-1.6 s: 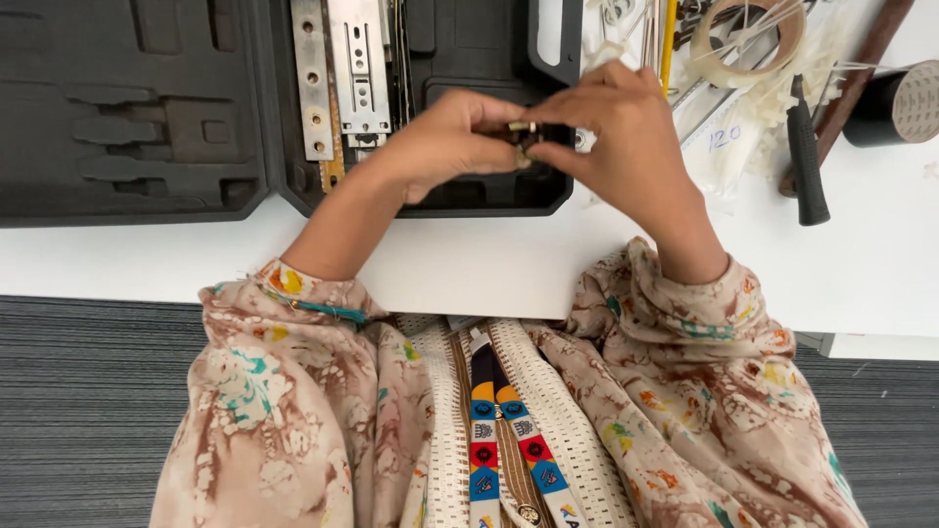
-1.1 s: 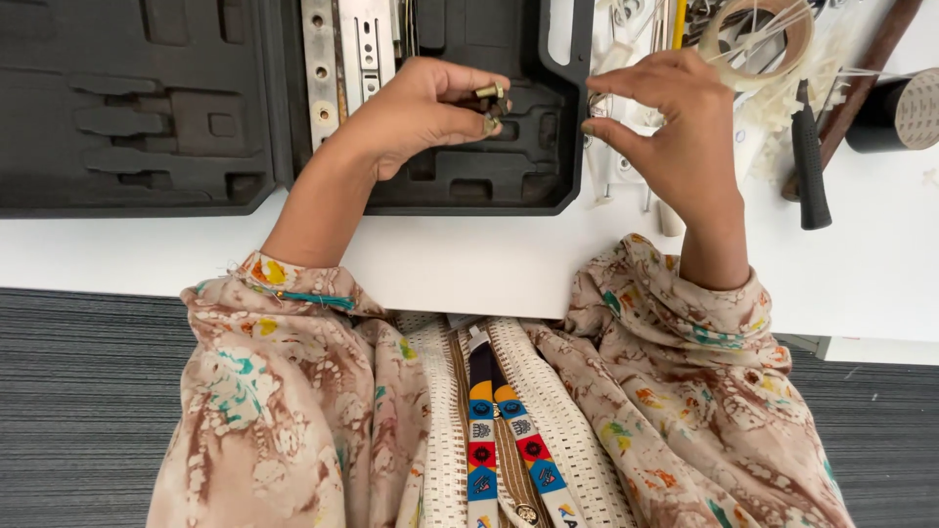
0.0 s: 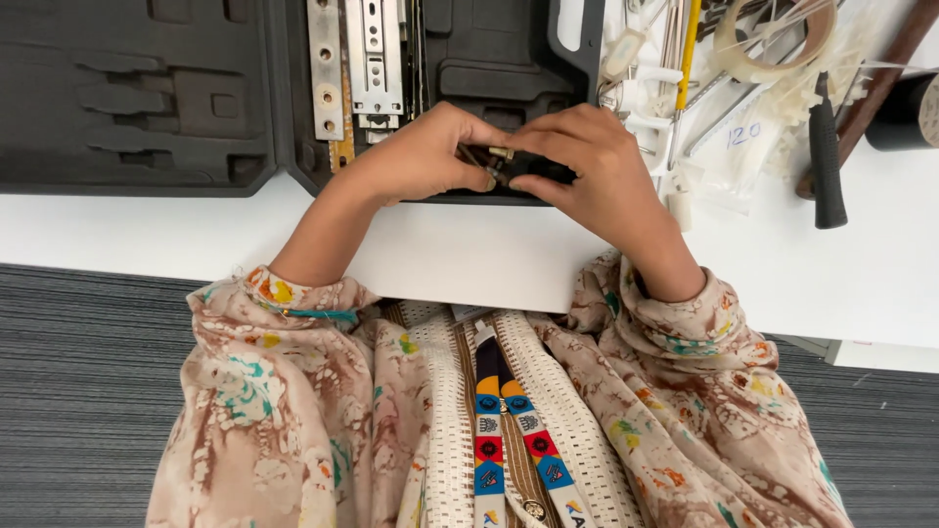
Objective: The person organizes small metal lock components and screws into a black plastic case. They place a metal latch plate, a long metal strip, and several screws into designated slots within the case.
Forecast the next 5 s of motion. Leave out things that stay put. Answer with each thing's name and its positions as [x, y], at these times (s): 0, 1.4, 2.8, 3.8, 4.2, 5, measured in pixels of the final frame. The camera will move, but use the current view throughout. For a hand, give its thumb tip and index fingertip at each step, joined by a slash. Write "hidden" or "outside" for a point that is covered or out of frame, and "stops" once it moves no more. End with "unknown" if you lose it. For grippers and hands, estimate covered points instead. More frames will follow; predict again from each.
short brass bolt: [499, 153] [501, 155] [546, 185] [523, 185] stops
short brass bolt: hidden [483, 170] [476, 121] [501, 125] [488, 135] hidden
black hex bolt: hidden hidden [491, 107] [505, 102] stops
left hand: [492, 189]/[524, 161] [482, 173]/[501, 136] [466, 109]/[480, 73] [491, 115]/[503, 81] [486, 109]/[500, 85] [493, 111]/[510, 92]
right hand: [517, 182]/[517, 139] [509, 163]/[513, 144] [557, 183]/[552, 177] [498, 150]/[501, 97] [501, 132]/[502, 119] [522, 154]/[498, 135]

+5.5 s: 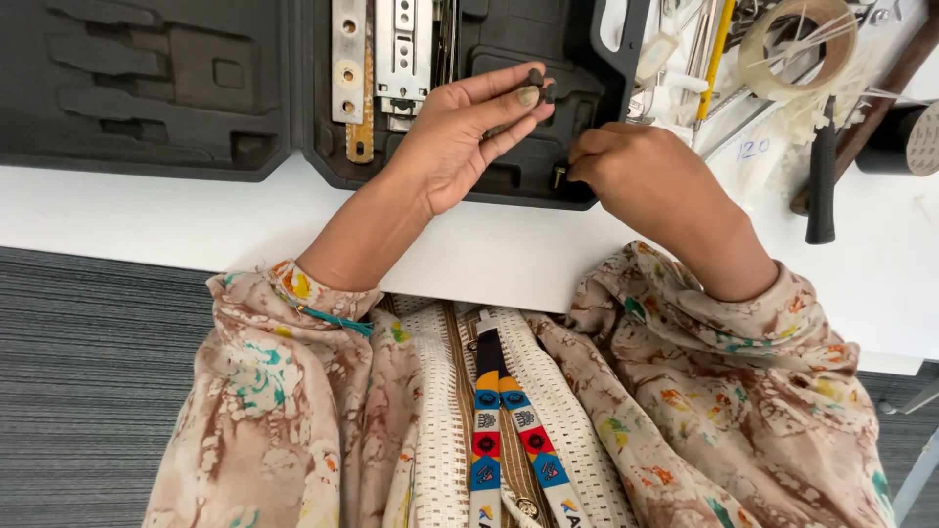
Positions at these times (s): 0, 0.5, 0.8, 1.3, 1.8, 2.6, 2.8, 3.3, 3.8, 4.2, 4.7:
rusty brown bolt: hidden hidden hidden hidden [543, 113] [602, 113] [580, 163] [509, 165] [495, 181] [502, 182] [502, 182]
black hex bolt: [547, 92] [546, 93] [548, 101] [540, 102] [539, 93] [532, 103] [527, 95] [524, 79] [521, 78] [525, 76] [543, 99]
black hex bolt: hidden hidden hidden hidden [511, 132] [506, 128] [503, 122] [502, 110] [500, 109] [504, 112] [517, 129]
long brass bolt: hidden hidden hidden hidden hidden [503, 117] [501, 112] [498, 99] [495, 98] [499, 99] [511, 120]
left hand: [528, 97]/[539, 76] [528, 95]/[538, 69] [532, 100]/[545, 72] [525, 97]/[545, 78] [504, 73]/[544, 73] [498, 65]/[541, 73] [489, 58]/[533, 61] [470, 46]/[528, 39] [467, 44]/[523, 40] [471, 49]/[525, 37] [485, 60]/[544, 59]
right hand: [592, 177]/[575, 174] [588, 172]/[575, 178] [601, 120]/[599, 121] [556, 115]/[562, 93] [563, 109]/[568, 72] [614, 107]/[626, 91] [585, 172]/[586, 148] [516, 179]/[521, 171] [518, 192]/[503, 183] [576, 113]/[581, 110] [554, 113]/[550, 84]

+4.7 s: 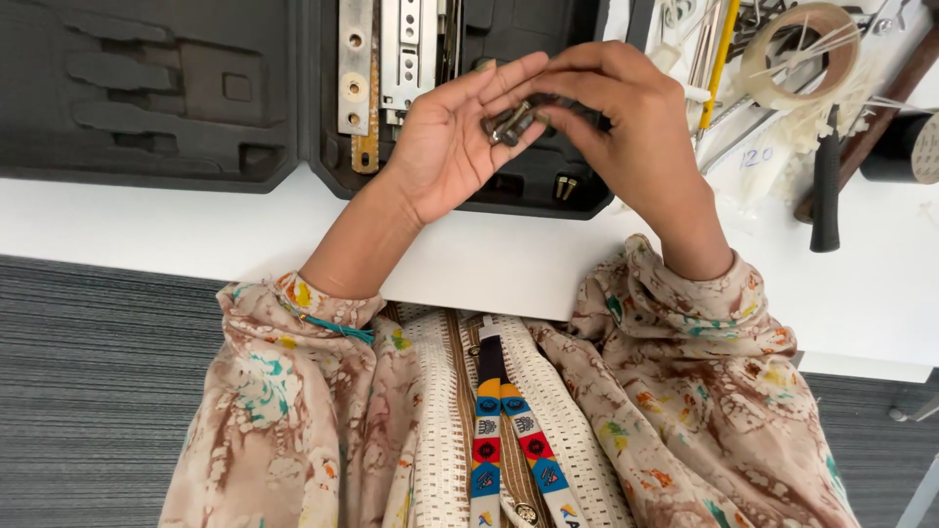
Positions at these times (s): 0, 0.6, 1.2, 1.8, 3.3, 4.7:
black hex bolt: [543, 100] [544, 171] [498, 179] [543, 152] [529, 120] [526, 116]
rusty brown bolt: [496, 125] [467, 99] [461, 94] [415, 78] [414, 81] [406, 76]
black hex bolt: [516, 129] [484, 98] [480, 90] [433, 72] [432, 75] [422, 70]
long brass bolt: [511, 120] [481, 86] [475, 80] [428, 58] [428, 62] [417, 59]
left hand: [486, 61]/[544, 60] [447, 46]/[502, 23] [437, 40]/[493, 8] [375, 27]/[426, 1] [376, 22]/outside [364, 19]/outside
right hand: [554, 114]/[549, 84] [539, 168]/[554, 147] [510, 191]/[506, 177] [539, 171]/[531, 153] [526, 129]/[530, 111] [534, 129]/[531, 115]

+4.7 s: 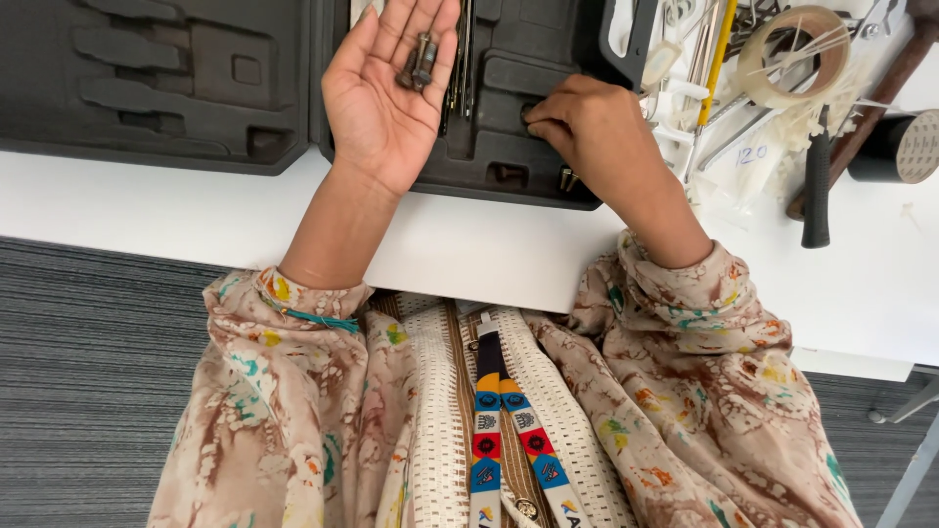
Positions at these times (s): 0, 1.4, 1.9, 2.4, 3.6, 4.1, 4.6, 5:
rusty brown bolt: [509, 175] [509, 175] [509, 175] [509, 175] [498, 164] [573, 139] [553, 110] [542, 118]
black hex bolt: [528, 113] hidden [590, 20] [547, 98] [538, 109] stops
rusty brown bolt: [408, 70] [401, 50] [414, 50] [410, 52] [415, 58] [417, 62] [421, 65] [437, 77]
black hex bolt: [424, 65] [421, 47] [432, 48] [427, 49] [435, 55] [437, 60] [441, 63] [459, 78]
long brass bolt: [420, 53] [412, 35] [425, 37] [422, 37] [428, 41] [430, 47] [434, 50] [455, 62]
left hand: [367, 11]/outside outside outside outside outside [383, 2]/outside stops

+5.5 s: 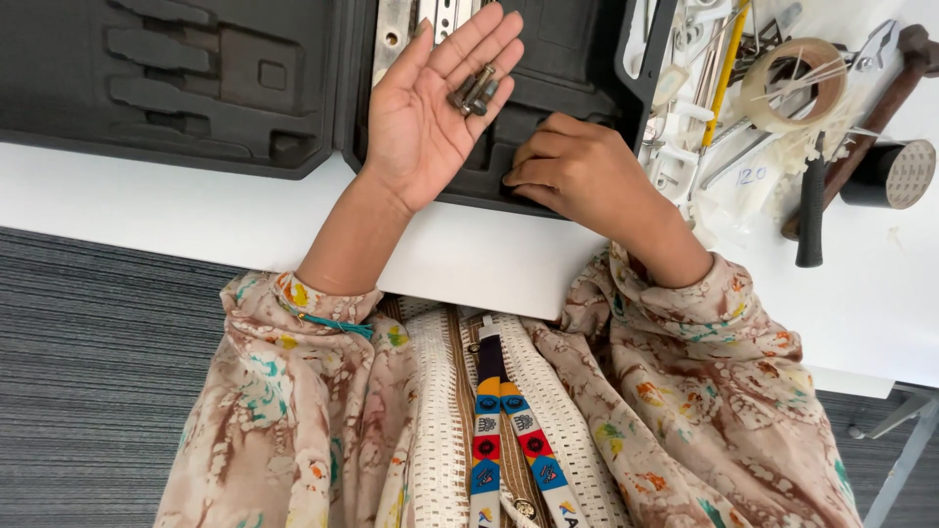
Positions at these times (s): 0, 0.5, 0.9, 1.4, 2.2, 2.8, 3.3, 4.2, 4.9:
rusty brown bolt: [462, 92] [463, 98] [502, 139] [549, 188] [520, 187] [508, 179] [513, 172] stops
black hex bolt: [483, 97] [483, 103] [481, 102] [479, 100] [480, 102] [476, 99] [500, 120] hidden [535, 129]
long brass bolt: [478, 82] [481, 87] [479, 87] [478, 87] [478, 89] [475, 87] [499, 108] hidden [461, 84]
left hand: [421, 27]/[498, 10] [422, 31]/[499, 18] [389, 4]/[502, 31] [389, 12]/[501, 21] [393, 17]/[503, 23] [395, 12]/[501, 21] [438, 32]/[528, 47] outside/[545, 45] [392, 12]/[495, 25]
right hand: [519, 191]/[514, 181] [532, 134]/[525, 114] [471, 120]/[464, 103] [561, 191]/[548, 177] [549, 200]/[531, 192] [538, 191]/[522, 177] [580, 131]/[584, 107] [530, 110]/[517, 96] [537, 130]/[532, 118]

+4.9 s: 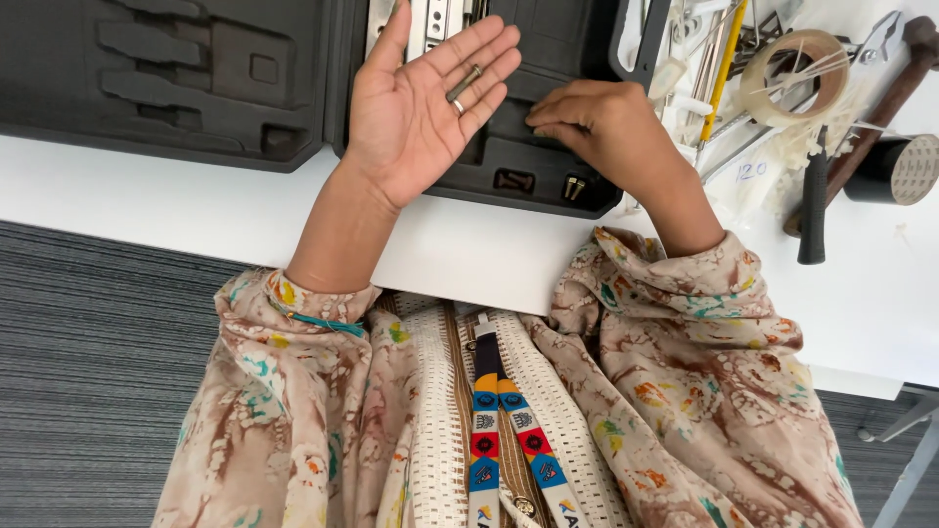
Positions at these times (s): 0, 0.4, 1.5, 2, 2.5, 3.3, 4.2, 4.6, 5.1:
black hex bolt: [538, 129] [535, 129] hidden [532, 109] [534, 108] [540, 112] [550, 116] stops
long brass bolt: [464, 84] [464, 87] [466, 87] [457, 77] [460, 70] hidden [475, 80] [553, 114] [594, 120]
left hand: [394, 11]/[498, 23] [400, 18]/[502, 28] [410, 12]/[506, 27] [415, 3]/[497, 20] outside/[500, 12] [525, 113]/[513, 109] [533, 79]/[536, 48] [520, 36]/[579, 54] [512, 70]/[529, 33]
right hand: [540, 129]/[536, 117] [544, 132]/[534, 118] [551, 136]/[548, 139] [537, 82]/[535, 87] [547, 103]/[544, 92] [557, 117]/[561, 112] [611, 99]/[618, 76] [581, 132]/[586, 85] [614, 128]/[632, 124]

